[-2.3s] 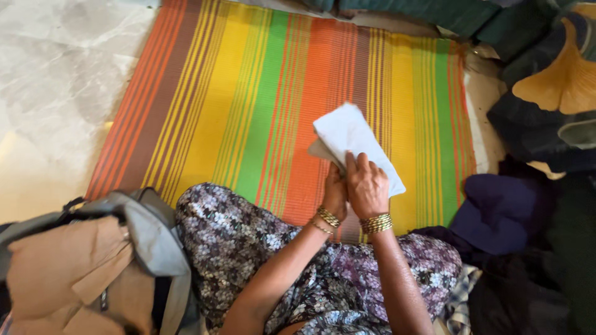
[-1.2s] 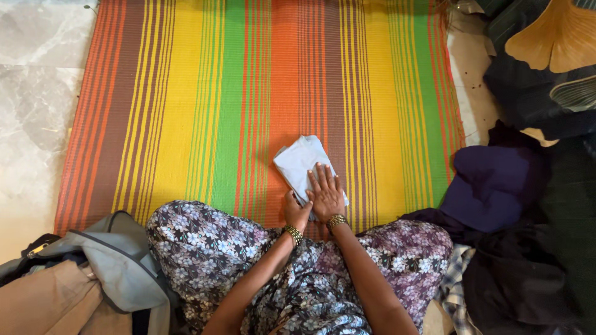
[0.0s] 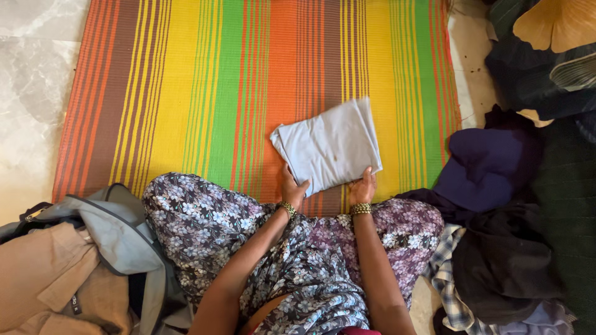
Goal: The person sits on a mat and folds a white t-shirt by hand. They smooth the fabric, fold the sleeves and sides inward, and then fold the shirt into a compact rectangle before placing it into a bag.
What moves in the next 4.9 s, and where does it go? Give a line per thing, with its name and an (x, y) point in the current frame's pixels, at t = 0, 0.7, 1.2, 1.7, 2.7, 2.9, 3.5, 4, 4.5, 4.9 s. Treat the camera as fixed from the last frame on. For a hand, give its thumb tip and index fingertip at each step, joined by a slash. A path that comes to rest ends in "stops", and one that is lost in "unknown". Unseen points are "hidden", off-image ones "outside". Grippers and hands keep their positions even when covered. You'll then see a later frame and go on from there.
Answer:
pale blue-white t-shirt: (327, 146) (326, 164) (313, 157) (311, 148) (306, 146) (306, 144) (306, 143) (309, 144) (309, 146) (309, 149)
left hand: (307, 180)/(288, 163) (296, 185)/(281, 162) (258, 125)/(254, 118) (260, 164)/(253, 165) (255, 162)/(242, 155) (265, 170)/(252, 153) (262, 165)/(261, 160) (335, 185)/(337, 171) (307, 166)/(308, 162) (302, 177)/(303, 178)
right hand: (370, 167)/(366, 166) (372, 178)/(371, 176) (389, 137)/(391, 128) (355, 183)/(362, 177) (358, 186)/(350, 180) (354, 185)/(351, 178) (337, 175)/(338, 173) (350, 154)/(352, 150) (351, 162)/(352, 162) (344, 191)/(341, 194)

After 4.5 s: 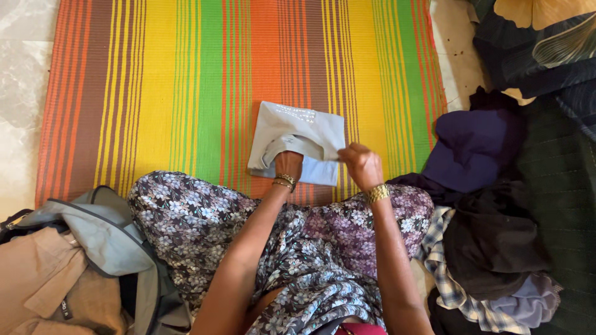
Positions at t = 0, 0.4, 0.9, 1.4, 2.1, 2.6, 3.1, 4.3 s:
left hand: (296, 159)/(297, 154) (292, 169)/(293, 171) (292, 174)/(289, 173) (265, 171)/(256, 165) (266, 171)/(246, 150) (256, 151)/(255, 140) (272, 154)/(271, 143) (254, 171)/(253, 166)
right hand: (339, 152)/(341, 151) (334, 181)/(332, 185) (336, 168)/(342, 167) (308, 169)/(323, 148) (265, 149)/(263, 148) (271, 150)/(268, 134) (284, 138)/(270, 129) (335, 168)/(340, 167)

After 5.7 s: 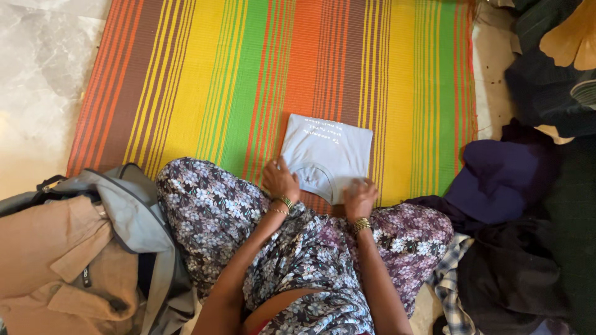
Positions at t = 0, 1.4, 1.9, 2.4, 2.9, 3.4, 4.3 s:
pale blue-white t-shirt: (326, 156) (153, 173) outside outside (9, 292) (21, 290) outside
left hand: (296, 177)/(285, 161) (92, 241)/(70, 224) outside (130, 308)/(109, 302) outside outside outside
right hand: (345, 186)/(354, 177) (236, 181)/(233, 166) (184, 334)/(161, 322) (160, 277)/(147, 273) (78, 215)/(56, 184) (77, 233)/(79, 205) outside

